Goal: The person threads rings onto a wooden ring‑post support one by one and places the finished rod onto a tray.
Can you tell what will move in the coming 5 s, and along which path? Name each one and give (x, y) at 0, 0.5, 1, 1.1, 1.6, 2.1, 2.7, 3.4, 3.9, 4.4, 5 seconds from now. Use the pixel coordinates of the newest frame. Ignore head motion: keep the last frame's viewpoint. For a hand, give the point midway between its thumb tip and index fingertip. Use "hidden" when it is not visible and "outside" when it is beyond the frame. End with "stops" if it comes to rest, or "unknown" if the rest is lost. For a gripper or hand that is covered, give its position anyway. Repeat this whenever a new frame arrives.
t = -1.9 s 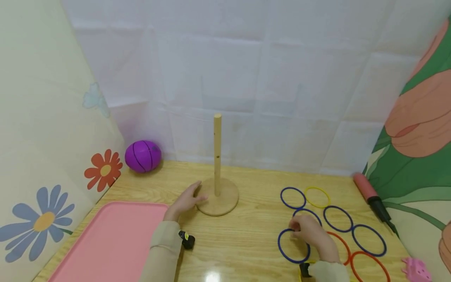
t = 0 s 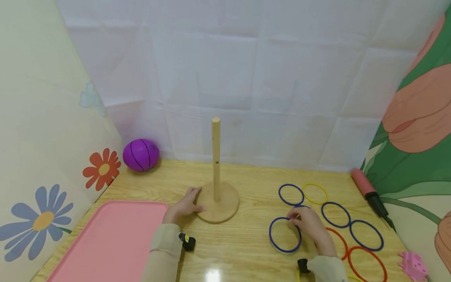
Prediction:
wooden ring post with round base: (217, 183) (218, 187) (220, 193) (221, 194) (224, 199) (226, 203) (230, 208) (235, 211) (239, 214) stops
blue plastic ring: (285, 235) (282, 228) (280, 226) (280, 225) (279, 223) (276, 217) (272, 197) (265, 181) (257, 167) (251, 170) (243, 203)
left hand: (190, 196) (191, 200) (192, 204) (193, 206) (194, 211) (196, 216) (199, 221) (204, 226) stops
right hand: (272, 219) (273, 213) (272, 211) (272, 211) (271, 209) (270, 202) (268, 184) (266, 169) (262, 160) (255, 164) (241, 193)

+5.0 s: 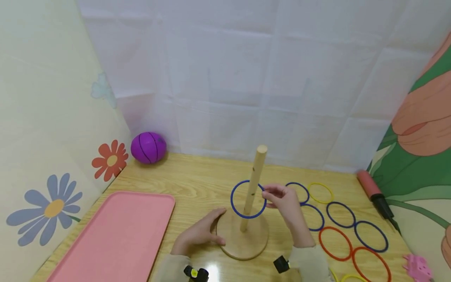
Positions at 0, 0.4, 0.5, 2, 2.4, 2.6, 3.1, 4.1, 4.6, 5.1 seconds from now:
blue plastic ring: (249, 199) (246, 213) (246, 214) (243, 227) stops
blue plastic ring: (310, 218) (310, 218) (310, 218) (310, 218) (310, 218) (310, 218) (310, 218) (309, 219) (306, 218) (301, 211)
right hand: (247, 189) (242, 202) (242, 204) (240, 212) (259, 198) (269, 194) (286, 195) (293, 206) (293, 205) (290, 198)

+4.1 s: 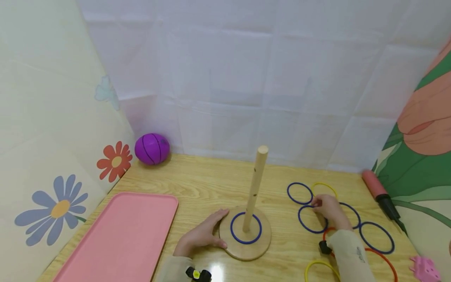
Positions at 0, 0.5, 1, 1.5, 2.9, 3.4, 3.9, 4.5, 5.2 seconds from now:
blue plastic ring: (313, 219) (309, 219) (304, 212) (300, 197) (261, 175) (254, 195) (250, 217) (247, 225) (247, 226)
right hand: (297, 206) (296, 206) (293, 198) (290, 181) (253, 156) (244, 178) (240, 200) (236, 210) (240, 207)

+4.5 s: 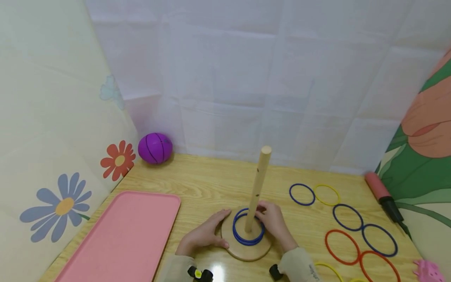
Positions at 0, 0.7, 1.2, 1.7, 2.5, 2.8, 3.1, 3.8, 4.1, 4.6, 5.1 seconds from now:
blue plastic ring: (302, 194) (302, 194) (302, 194) (302, 194) (302, 194) (300, 196) (298, 198) (296, 199) (294, 200) (292, 197) (289, 182)
right hand: (238, 210) (242, 208) (263, 188) (284, 178) (287, 183) (287, 185) (287, 189) (285, 190) (284, 189) (282, 183) (278, 165)

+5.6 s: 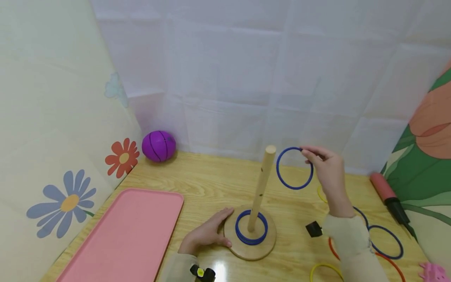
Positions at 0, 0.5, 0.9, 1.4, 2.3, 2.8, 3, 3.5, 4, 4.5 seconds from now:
blue plastic ring: (295, 168) (297, 155) (280, 158) (265, 176) (254, 210) (253, 222) (252, 223) stops
right hand: (286, 147) (289, 132) (273, 135) (258, 155) (246, 192) (241, 204) (241, 206) (241, 207) (242, 206) (252, 204)

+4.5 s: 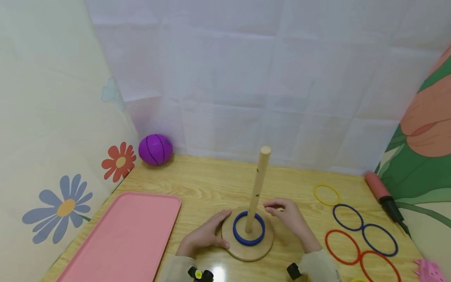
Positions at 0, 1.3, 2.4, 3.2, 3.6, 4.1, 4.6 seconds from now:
yellow plastic ring: (325, 276) (325, 276) (325, 276) (313, 272) (309, 265) (302, 258) (296, 240)
right hand: (249, 205) (285, 227) (296, 258) (292, 251) (288, 244) (287, 238) (289, 224)

